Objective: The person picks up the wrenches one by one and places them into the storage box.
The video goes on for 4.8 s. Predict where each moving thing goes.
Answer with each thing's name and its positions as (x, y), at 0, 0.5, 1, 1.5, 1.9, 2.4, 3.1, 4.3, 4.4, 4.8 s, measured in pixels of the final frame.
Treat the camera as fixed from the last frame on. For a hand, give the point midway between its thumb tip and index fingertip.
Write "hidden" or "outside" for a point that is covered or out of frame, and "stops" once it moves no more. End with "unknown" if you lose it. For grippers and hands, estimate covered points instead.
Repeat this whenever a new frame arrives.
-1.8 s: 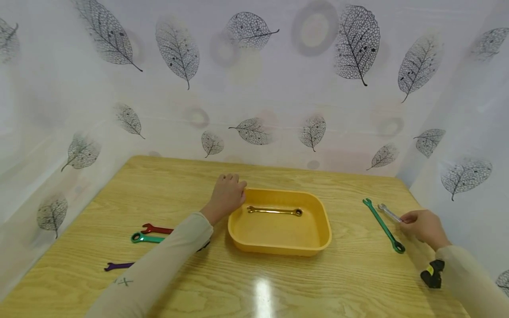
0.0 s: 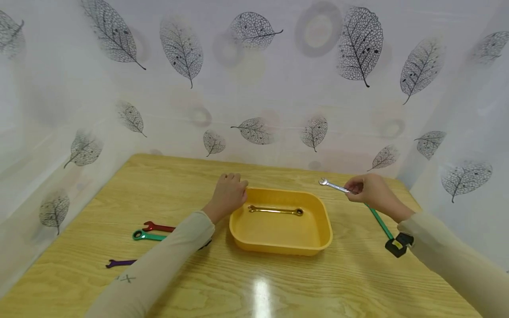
silver wrench: (343, 189) (315, 192) (288, 199) (275, 202) (268, 206) (264, 209) (262, 213) stops
right hand: (347, 195) (318, 196) (291, 201) (277, 205) (270, 209) (267, 211) (267, 213) stops

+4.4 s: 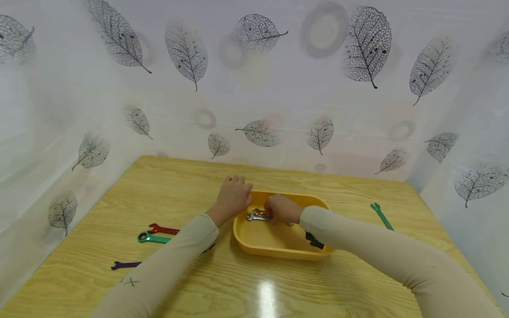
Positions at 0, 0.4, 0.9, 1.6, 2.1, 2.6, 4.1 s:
right hand: (271, 220) (271, 220) (269, 221) (273, 212) (292, 200) (322, 188) (389, 205)

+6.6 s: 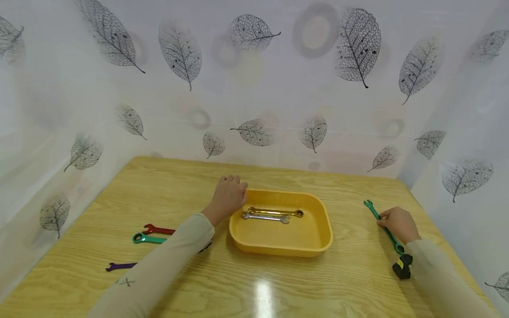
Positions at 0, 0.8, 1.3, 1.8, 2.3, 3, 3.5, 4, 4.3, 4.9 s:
green ratchet wrench: (384, 227) (384, 226) (384, 227) (384, 226) (384, 227) (384, 226) (385, 226) (385, 222) (383, 220) (379, 211)
right hand: (379, 222) (381, 226) (381, 226) (381, 225) (382, 225) (386, 232) (387, 230) (389, 229) (388, 227) (388, 220)

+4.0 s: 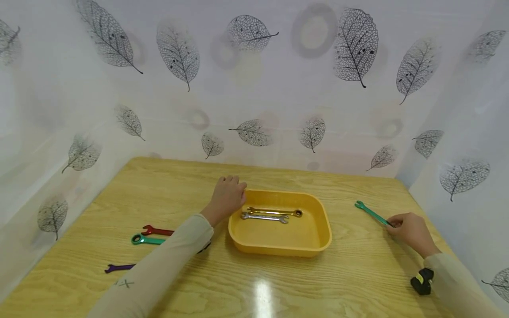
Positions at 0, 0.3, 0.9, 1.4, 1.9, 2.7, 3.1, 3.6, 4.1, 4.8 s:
green ratchet wrench: (383, 222) (381, 219) (377, 210) (370, 201) (350, 193) (313, 193) (298, 196) (283, 199) (273, 207) (267, 214)
right hand: (387, 228) (387, 227) (387, 219) (380, 208) (361, 199) (324, 199) (308, 199) (291, 202) (280, 210) (271, 216)

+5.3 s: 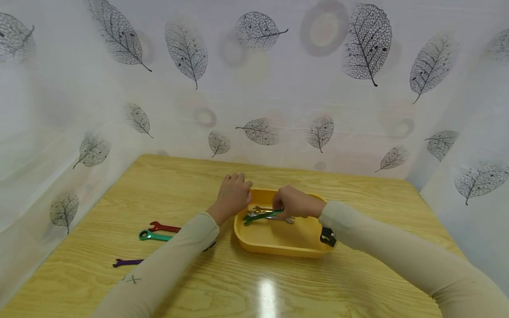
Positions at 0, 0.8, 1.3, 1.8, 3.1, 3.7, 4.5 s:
green ratchet wrench: (273, 214) (275, 221) stops
right hand: (275, 217) (278, 223) (281, 225) (279, 227) (279, 224) (293, 204) (323, 190)

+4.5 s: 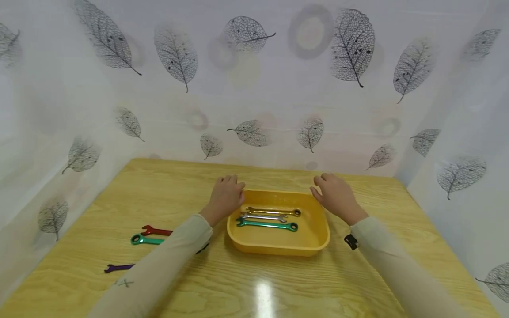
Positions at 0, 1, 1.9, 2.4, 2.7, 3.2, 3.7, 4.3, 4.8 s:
left hand: (240, 191) (240, 191) (240, 191) (242, 186) (243, 183) (237, 184) (208, 192) (188, 232) (170, 253)

